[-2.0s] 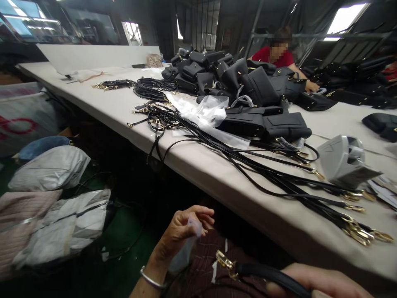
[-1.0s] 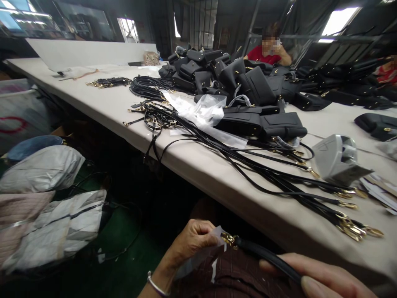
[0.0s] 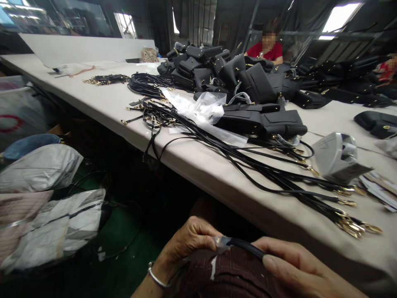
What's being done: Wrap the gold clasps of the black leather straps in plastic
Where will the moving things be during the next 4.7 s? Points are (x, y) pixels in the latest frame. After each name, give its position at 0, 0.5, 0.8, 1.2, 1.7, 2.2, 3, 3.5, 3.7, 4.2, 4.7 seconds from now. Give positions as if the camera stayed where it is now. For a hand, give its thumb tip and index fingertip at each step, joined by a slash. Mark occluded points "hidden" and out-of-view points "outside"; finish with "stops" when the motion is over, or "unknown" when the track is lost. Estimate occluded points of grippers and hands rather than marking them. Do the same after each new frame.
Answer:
black leather strap with gold clasps: (248, 247) (246, 241) (244, 248) (246, 244) (253, 258) (252, 257) (263, 252) (259, 260) (257, 256) (263, 254) (265, 259)
translucent plastic sleeve: (220, 244) (217, 240) (223, 242) (223, 240) (230, 251) (228, 246) (242, 250) (241, 255) (212, 234) (245, 242) (238, 244)
left hand: (222, 248)/(227, 246) (222, 244)/(224, 242) (224, 247)/(223, 248) (221, 245)/(224, 248) (230, 261)/(235, 258) (234, 253)/(224, 245) (245, 242)/(233, 251) (249, 248)/(243, 255) (264, 249)/(251, 254) (249, 233)/(250, 235) (237, 237)/(234, 243)

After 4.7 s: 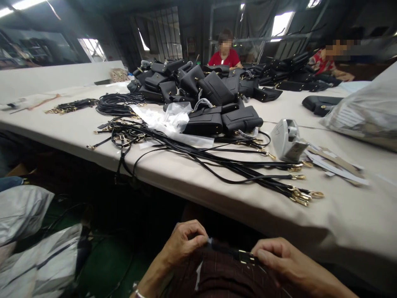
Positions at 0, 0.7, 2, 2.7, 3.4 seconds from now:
black leather strap with gold clasps: (231, 252) (240, 256) (240, 249) (228, 246) (227, 242)
translucent plastic sleeve: (209, 244) (228, 259) (229, 249) (225, 245) (223, 242)
left hand: (207, 238)/(206, 245) (222, 252)/(222, 263) (226, 252)/(226, 255) (229, 252)/(230, 244) (225, 236)/(223, 245)
right hand: (255, 253)/(259, 274) (250, 255)/(262, 263) (242, 245)/(254, 255) (229, 241)/(240, 252) (234, 244)/(242, 250)

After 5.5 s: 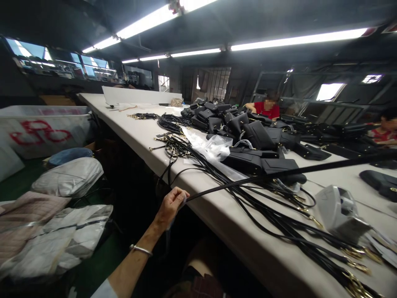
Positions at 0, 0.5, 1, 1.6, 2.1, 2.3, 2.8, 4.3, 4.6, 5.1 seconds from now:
black leather strap with gold clasps: (267, 176) (245, 112) (265, 89) (253, 160) (283, 169) (288, 194) (350, 228) (306, 250) (317, 221) (266, 261)
translucent plastic sleeve: (174, 217) (221, 173) (224, 167) (240, 183) (279, 168) (284, 193) (338, 234) (308, 247) (321, 221) (263, 261)
left hand: (185, 193)/(185, 198) (238, 132)/(235, 137) (268, 89)/(265, 91) (318, 98)/(299, 110) (277, 172)/(268, 182) (271, 182)/(262, 188) (320, 256)/(322, 276) (290, 245)/(287, 255) (289, 274)/(295, 277) (242, 261)/(239, 253)

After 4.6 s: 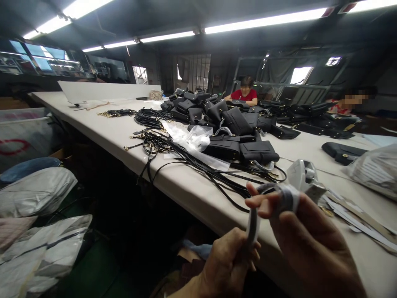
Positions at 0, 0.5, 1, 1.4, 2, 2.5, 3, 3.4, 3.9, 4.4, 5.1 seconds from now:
black leather strap with gold clasps: (276, 197) (236, 242) (239, 238) (263, 202) (241, 241) (247, 245) (260, 271) (264, 214) (264, 194) (249, 207) (245, 245)
translucent plastic sleeve: (279, 197) (233, 242) (239, 234) (263, 202) (239, 240) (246, 236) (239, 250) (259, 209) (261, 190) (248, 205) (244, 244)
left hand: (254, 251)/(260, 251) (213, 247)/(212, 239) (227, 216)/(225, 237) (251, 245)/(257, 260) (222, 229)/(221, 231) (228, 219)/(230, 239) (213, 222)/(211, 216) (237, 222)/(242, 237) (243, 214)/(249, 222) (245, 245)/(245, 246) (237, 238)/(236, 243)
right hand: (280, 215)/(268, 204) (242, 264)/(238, 258) (246, 230)/(231, 246) (256, 213)/(252, 198) (237, 263)/(242, 262) (259, 217)/(277, 280) (257, 252)/(258, 292) (280, 208)/(258, 214) (281, 193)/(261, 186) (246, 230)/(247, 230) (245, 249)/(256, 267)

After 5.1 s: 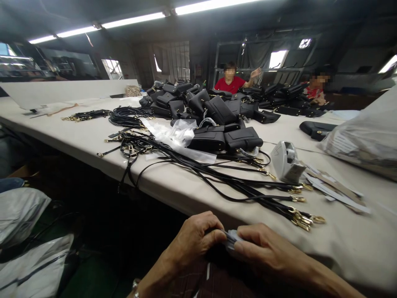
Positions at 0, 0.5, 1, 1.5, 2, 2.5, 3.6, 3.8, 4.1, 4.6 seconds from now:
black leather strap with gold clasps: (233, 241) (252, 246) (260, 243) (257, 238) (261, 239) (241, 207) (247, 214) (250, 208) (252, 206) (248, 205)
translucent plastic sleeve: (232, 240) (249, 238) (255, 236) (253, 233) (258, 238) (243, 208) (245, 213) (249, 208) (250, 204) (246, 203)
left hand: (225, 235)/(224, 240) (229, 236)/(226, 246) (249, 260)/(236, 253) (261, 257)/(253, 239) (262, 263)/(258, 252) (232, 215)/(235, 218) (245, 224)/(247, 223) (247, 215)/(250, 212) stops
right hand: (233, 247)/(245, 261) (260, 218)/(256, 261) (269, 208)/(271, 248) (260, 201)/(267, 238) (258, 201)/(252, 227) (256, 199)/(256, 199) (243, 200)/(241, 203) (248, 196)/(245, 196) (253, 203)/(248, 203) (249, 198)/(244, 197)

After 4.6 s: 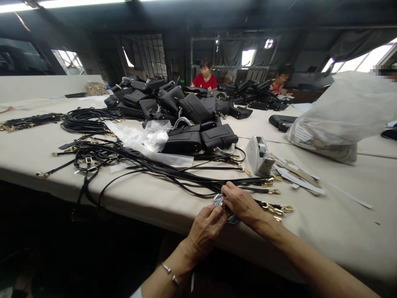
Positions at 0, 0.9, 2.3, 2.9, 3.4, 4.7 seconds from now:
black leather strap with gold clasps: (226, 209) (228, 207) (226, 202) (226, 202) (225, 203) (220, 222)
translucent plastic sleeve: (224, 207) (228, 207) (228, 202) (227, 201) (226, 202) (218, 220)
left hand: (225, 223)/(229, 216) (227, 215)/(229, 215) (223, 214)/(229, 210) (222, 214)/(228, 210) (220, 214)/(228, 212) (210, 226)/(214, 220)
right hand: (227, 200)/(222, 200) (241, 208)/(238, 208) (284, 176)/(286, 174) (278, 184)/(281, 181) unknown

